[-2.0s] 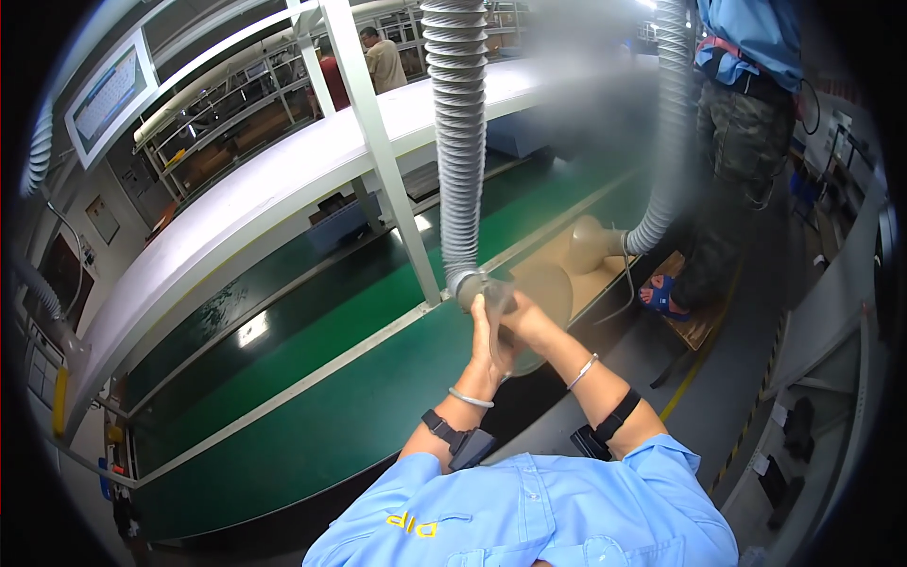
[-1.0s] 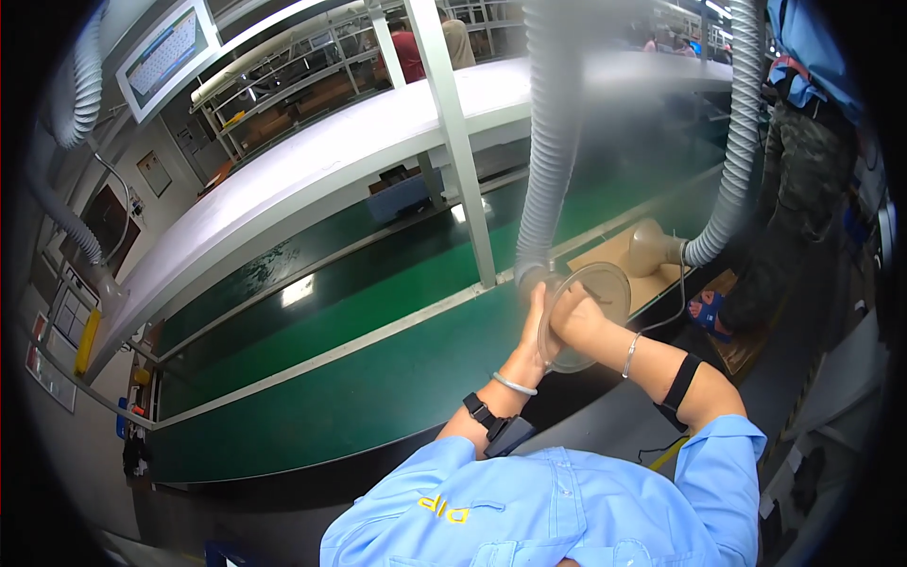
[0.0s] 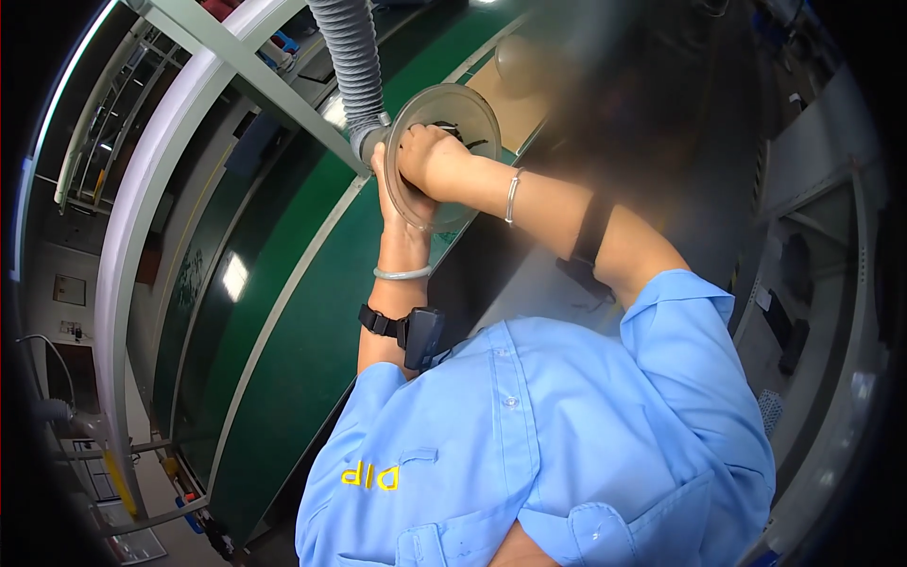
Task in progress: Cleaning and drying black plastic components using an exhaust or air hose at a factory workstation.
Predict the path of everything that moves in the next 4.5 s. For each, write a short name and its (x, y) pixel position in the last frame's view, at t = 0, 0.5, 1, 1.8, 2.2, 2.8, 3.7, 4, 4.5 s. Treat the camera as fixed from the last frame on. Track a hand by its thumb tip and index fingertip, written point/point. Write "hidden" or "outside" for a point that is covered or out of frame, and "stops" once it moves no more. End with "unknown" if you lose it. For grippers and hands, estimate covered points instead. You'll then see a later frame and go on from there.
clear funnel hood on grey hose: (432, 156) (409, 150) (432, 154) (427, 160) (425, 163) (425, 160) (427, 163) (412, 159) (411, 161)
black cloth: (448, 135) (449, 164) (408, 152) (395, 162) (391, 164) (417, 144) (390, 172) (414, 192) (479, 152)
left hand: (386, 141)/(408, 128) (387, 141)/(388, 123) (393, 144)/(402, 126) unknown
right hand: (424, 172)/(417, 155) (466, 167)/(440, 148) (416, 146)/(410, 128) (403, 173)/(394, 145) (399, 172)/(388, 161) (432, 191)/(417, 175) (398, 173)/(395, 160) (419, 184)/(405, 185) (491, 153)/(474, 136)

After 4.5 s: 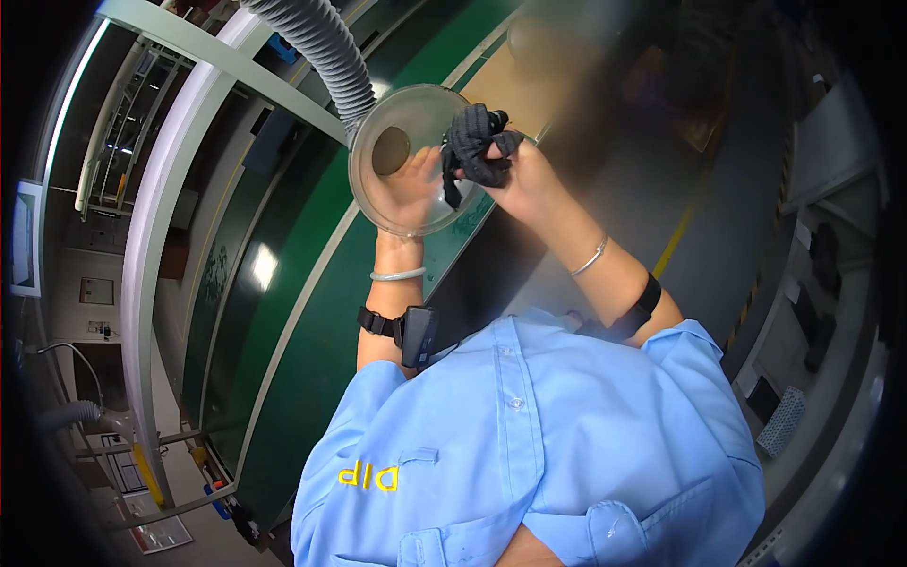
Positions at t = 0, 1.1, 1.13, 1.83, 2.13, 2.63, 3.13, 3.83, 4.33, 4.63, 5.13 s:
clear funnel hood on grey hose: (410, 159) (412, 163) (412, 163) (416, 162) (417, 159) (422, 152) (434, 162) (433, 154) (436, 156) stops
black cloth: (476, 147) (419, 195) (419, 195) (397, 178) (437, 123) (389, 184) (454, 218) (459, 152) (471, 172) (455, 155) (450, 198)
left hand: (373, 142)/(400, 130) (390, 156)/(394, 143) (392, 155)/(396, 143) (373, 154)/(388, 136) (451, 161)/(433, 129) (429, 159)/(417, 141) (390, 150)/(420, 148) (389, 148)/(421, 131) (383, 152)/(418, 144) (420, 144)/(437, 124) (373, 154)/(421, 144)
right hand: (488, 148)/(469, 131) (435, 198)/(411, 181) (435, 197)/(413, 183) (415, 185)/(401, 175) (442, 135)/(436, 99) (394, 183)/(383, 163) (472, 229)/(456, 225) (459, 162)/(450, 134) (486, 189)/(473, 163) (471, 149)/(451, 141) (454, 206)/(445, 189)

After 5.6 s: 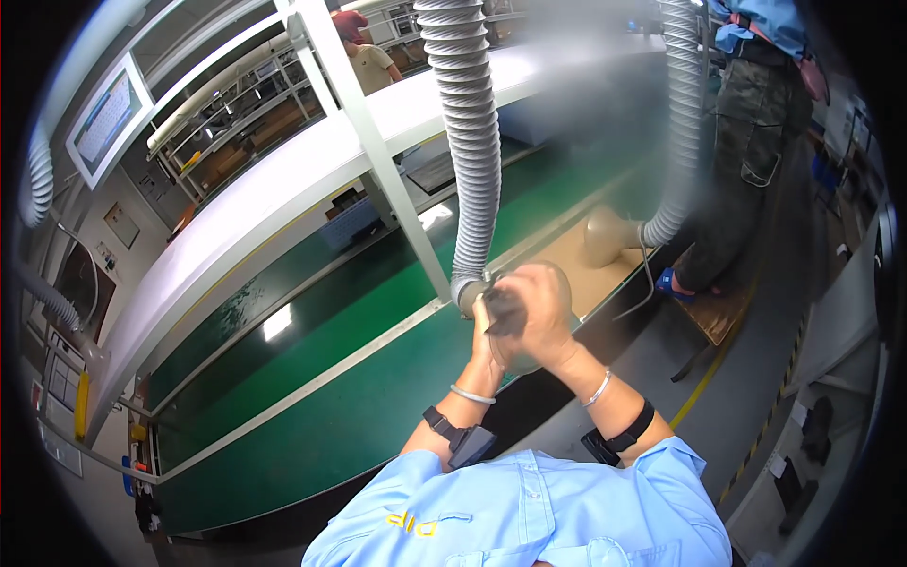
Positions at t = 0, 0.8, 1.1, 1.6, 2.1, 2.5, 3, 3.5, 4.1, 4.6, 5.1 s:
clear funnel hood on grey hose: (517, 309) (515, 313) (506, 306) (458, 298) (397, 328) (413, 337) (444, 336) (439, 329) stops
black cloth: (503, 310) (545, 337) (545, 370) (598, 372) (551, 372) (559, 390) (576, 420) (586, 420) (583, 395) (630, 364) (707, 394)
left hand: (473, 301)/(508, 296) (467, 297)/(505, 302) (461, 281)/(500, 293) (434, 271)/(462, 279) (385, 311)/(399, 313) (408, 314)/(411, 309) (452, 322)/(436, 299) (440, 329)/(419, 305) (426, 354)/(429, 342) (564, 290)/(564, 276) (647, 243)/(625, 207)
right hand: (500, 314)/(501, 288) (549, 340)/(549, 324) (543, 374)/(543, 356) (595, 368)/(596, 356) (549, 371)/(549, 357) (561, 384)/(561, 375) (576, 418)/(581, 406) (589, 419)/(592, 408) (594, 396)/(594, 388) (640, 363)/(638, 358) (710, 389)/(706, 387)

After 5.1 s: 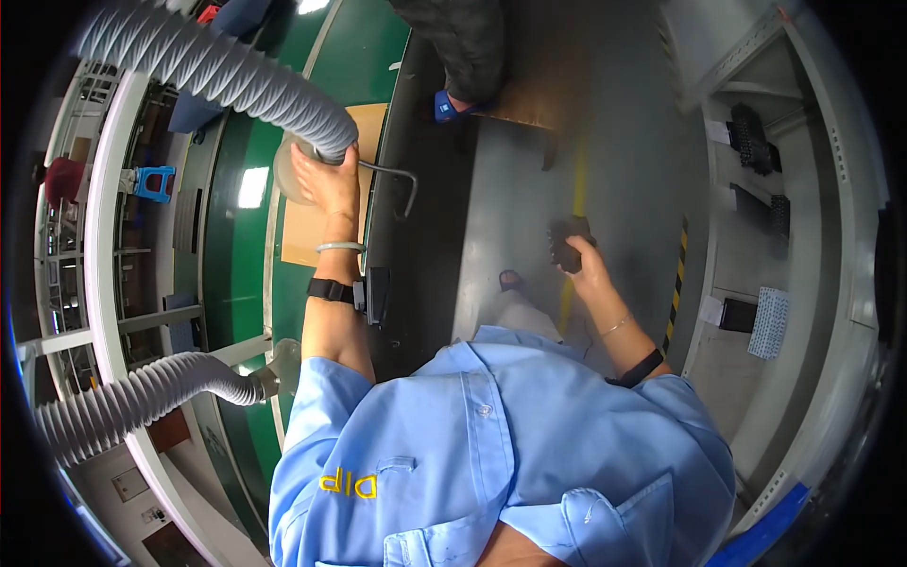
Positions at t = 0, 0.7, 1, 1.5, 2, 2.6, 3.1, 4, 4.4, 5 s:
clear funnel hood with metal arm on grey hose: (303, 167) (308, 164) (315, 164) (329, 166) (329, 197) (326, 209) (324, 207) (340, 193) (331, 209) (316, 229)
black cloth: (570, 242) (489, 198) (412, 177) (385, 169) (373, 153) (319, 251) (340, 247) (313, 245) (305, 200) (285, 212)
left hand: (355, 146)/(293, 143) (360, 155)/(317, 145) (309, 187)/(271, 179) (300, 180)/(309, 179) (294, 216)/(314, 214) (297, 244)/(314, 228) (302, 236)/(318, 221) (337, 248)/(340, 227) (280, 288)/(292, 261) (321, 240)/(333, 226)
right hand: (570, 237)/(564, 231) (486, 197)/(483, 188) (407, 169)/(407, 156) (380, 161)/(383, 146) (361, 148)/(364, 134) (326, 254)/(315, 238) (345, 246)/(335, 227) (323, 241)/(310, 228) (308, 207)/(290, 191) (296, 220)/(264, 214)

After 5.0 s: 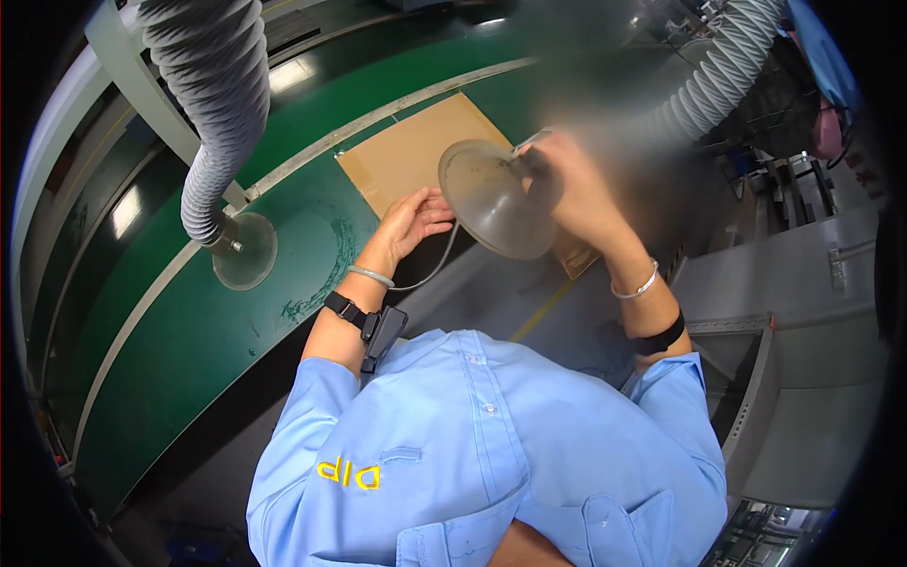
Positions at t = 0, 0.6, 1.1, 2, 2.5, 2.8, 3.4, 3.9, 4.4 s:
clear funnel hood with metal arm on grey hose: (502, 196) (503, 255) (517, 267) (572, 249) (569, 238) (590, 267) (559, 229) (575, 229) (555, 210)
black cloth: (539, 173) (508, 262) (576, 252) (547, 291) (602, 315) (571, 255) (599, 242) (594, 259) (543, 292)
left hand: (428, 190)/(442, 191) (500, 206)/(528, 232) (525, 220)/(538, 240) (575, 227)/(575, 226) (564, 182)/(586, 208) (589, 213)/(614, 236) (558, 188)/(577, 194) (556, 187)/(591, 208) (546, 185)/(566, 197)
right hand: (531, 184)/(525, 153) (523, 294)/(510, 270) (566, 249)/(577, 234) (564, 308)/(557, 286) (608, 312)/(611, 299) (572, 251)/(585, 237) (587, 265)/(589, 245) (602, 255)/(601, 236) (529, 304)/(555, 285)

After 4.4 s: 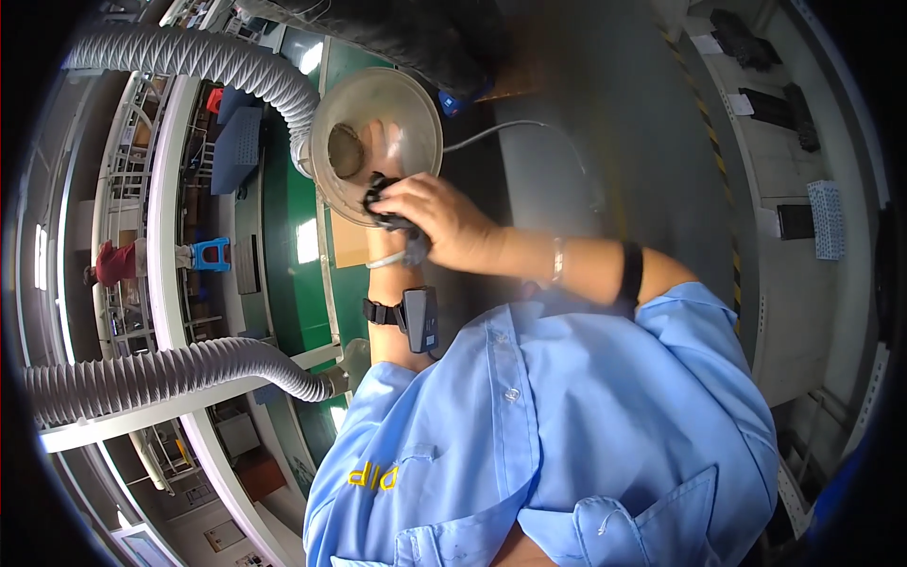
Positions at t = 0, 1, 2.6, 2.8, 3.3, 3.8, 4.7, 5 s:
clear funnel hood with metal arm on grey hose: (371, 146) (378, 154) (340, 176) (290, 196) (265, 215) (282, 227) (382, 221) (377, 217)
black cloth: (394, 215) (359, 132) (430, 190) (492, 182) (527, 202) (462, 228) (417, 226) (410, 218)
left hand: (334, 162)/(367, 128) (319, 170)/(344, 126) (273, 199)/(292, 170) (241, 226)/(258, 193) (228, 232)/(238, 208) (248, 229)/(255, 205) (320, 220)/(325, 197) (332, 222)/(325, 205)
right hand: (408, 229)/(386, 205) (351, 139)/(350, 107) (430, 172)/(405, 168) (498, 175)/(484, 170) (533, 197)/(522, 189) (459, 223)/(453, 214) (406, 219)/(405, 216) (409, 212)/(410, 209)

